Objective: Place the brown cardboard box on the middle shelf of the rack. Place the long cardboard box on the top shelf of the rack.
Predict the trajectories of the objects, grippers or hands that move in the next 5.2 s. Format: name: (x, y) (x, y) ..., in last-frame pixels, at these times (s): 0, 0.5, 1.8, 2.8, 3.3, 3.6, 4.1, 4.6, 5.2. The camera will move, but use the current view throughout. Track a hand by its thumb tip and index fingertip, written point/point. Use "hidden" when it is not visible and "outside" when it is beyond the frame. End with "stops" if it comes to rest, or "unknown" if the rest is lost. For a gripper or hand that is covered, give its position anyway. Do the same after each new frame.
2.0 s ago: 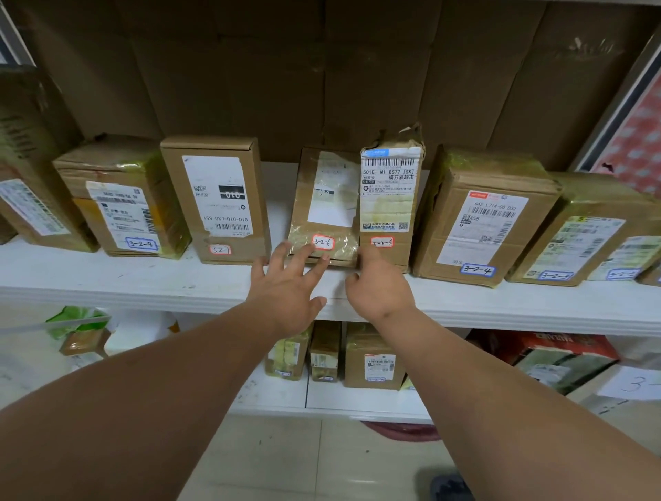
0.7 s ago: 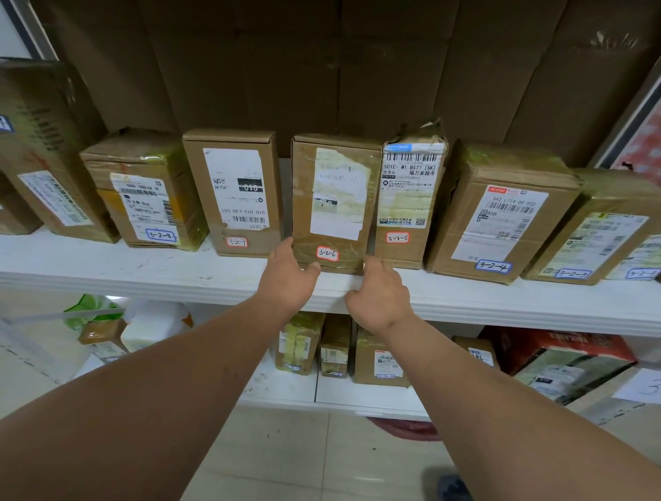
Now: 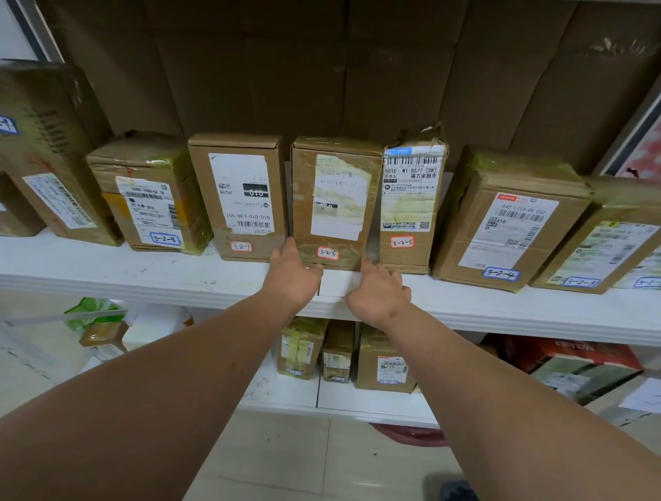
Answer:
left hand: (315, 263)/(298, 241) (322, 266)/(299, 239) outside/(590, 435) outside outside outside outside outside outside
right hand: (354, 293)/(363, 257) (365, 299)/(366, 274) outside outside outside outside outside outside outside

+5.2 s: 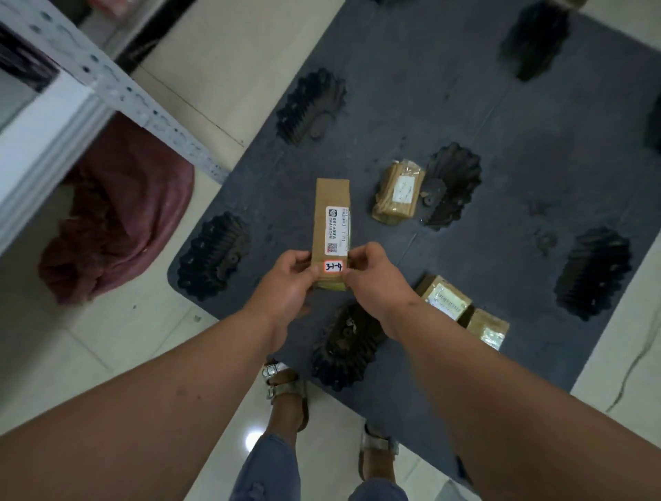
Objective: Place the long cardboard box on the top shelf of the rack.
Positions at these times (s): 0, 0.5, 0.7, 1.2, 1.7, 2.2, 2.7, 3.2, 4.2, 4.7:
long narrow cardboard box labeled 3-1-4: (332, 231) (54, 128) hidden hidden hidden hidden hidden hidden hidden hidden
left hand: (317, 265)/(320, 256) (96, 260)/(116, 190) unknown
right hand: (341, 268)/(347, 260) (172, 266)/(138, 185) unknown

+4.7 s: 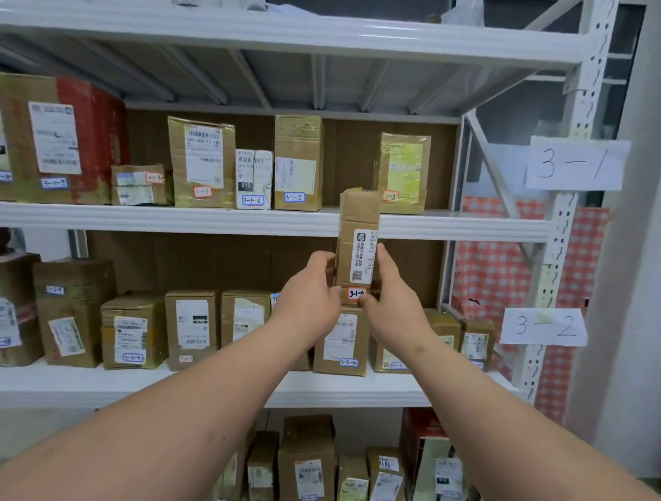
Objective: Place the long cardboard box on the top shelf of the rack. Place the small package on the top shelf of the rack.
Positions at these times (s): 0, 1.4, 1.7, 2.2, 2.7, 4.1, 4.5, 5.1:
long narrow cardboard box labeled 3-1-4: (358, 247) (345, 174) stops
left hand: (337, 284)/(337, 257) (337, 205)/(339, 206) (339, 206)/(340, 204) (343, 220)/(337, 200) (352, 241)/(344, 211) outside outside outside
right hand: (361, 293)/(374, 239) (351, 203)/(346, 196) (351, 204)/(345, 197) (348, 214)/(352, 199) (363, 241)/(363, 216) outside outside outside

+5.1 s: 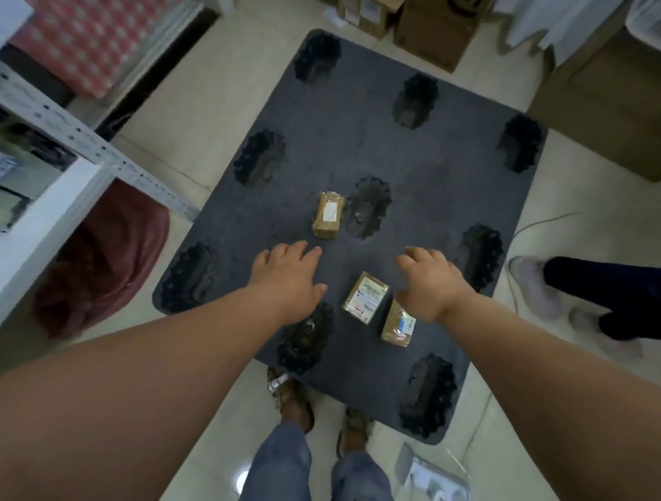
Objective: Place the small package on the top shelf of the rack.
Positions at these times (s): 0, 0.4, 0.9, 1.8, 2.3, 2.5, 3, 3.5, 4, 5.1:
small package with large label 3-1-2: (365, 297) (365, 297) (365, 297) (346, 275) (244, 212) (84, 171) hidden hidden hidden hidden
left hand: (326, 279)/(318, 239) (327, 287)/(316, 264) (344, 307)/(341, 297) (326, 284)/(329, 272) (216, 241)/(217, 218) (56, 228)/(61, 181) unknown
right hand: (397, 291)/(396, 256) (374, 310)/(378, 288) (374, 325)/(380, 318) (353, 300)/(360, 284) (275, 248)/(272, 218) (160, 219)/(136, 164) unknown

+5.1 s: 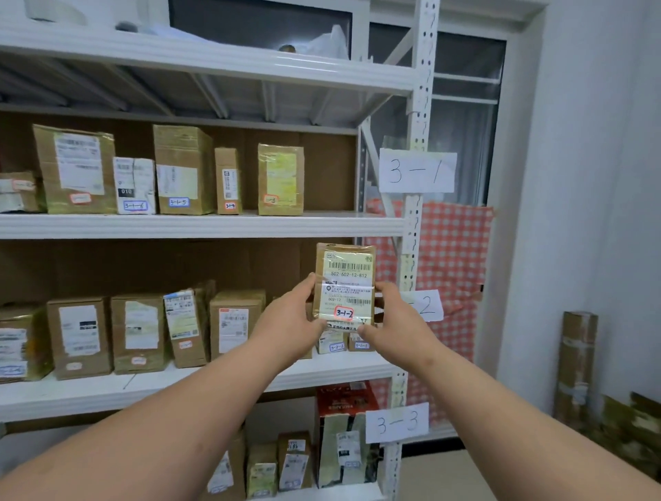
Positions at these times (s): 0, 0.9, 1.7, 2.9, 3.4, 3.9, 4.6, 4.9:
small package with large label 3-1-2: (345, 286) (325, 272) (296, 258) (333, 190) (326, 193) stops
left hand: (325, 317)/(316, 265) (307, 302)/(305, 256) (277, 288)/(269, 243) (320, 211)/(323, 192) (323, 216)/(317, 206) (321, 228)/(318, 207) (354, 323)/(352, 294) (392, 401)/(393, 365)
right hand: (361, 327)/(367, 286) (335, 305)/(348, 268) (308, 291)/(305, 254) (343, 209)/(341, 191) (333, 209)/(334, 197) (339, 222)/(340, 207) (371, 324)/(375, 305) (421, 404)/(429, 381)

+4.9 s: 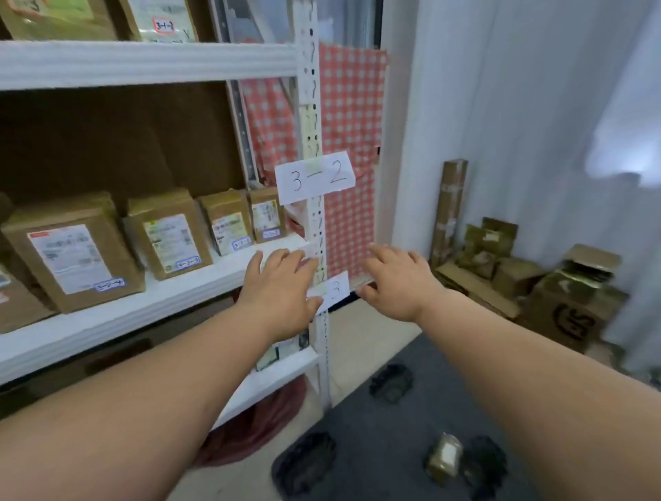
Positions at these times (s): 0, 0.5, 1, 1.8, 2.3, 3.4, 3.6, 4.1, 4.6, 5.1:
small taped package with blue-marked label 3-1-1: hidden outside outside outside outside outside outside (445, 426) (423, 369) (353, 351)
left hand: (323, 290)/(317, 250) (391, 458)/(383, 410) outside/(486, 488) outside outside outside outside (432, 458)/(428, 433) (416, 416)/(404, 377) (340, 413)/(332, 368)
right hand: (355, 284)/(358, 256) (448, 468)/(453, 429) outside outside outside outside outside (466, 470)/(461, 446) (450, 414)/(446, 382) (393, 392)/(384, 370)

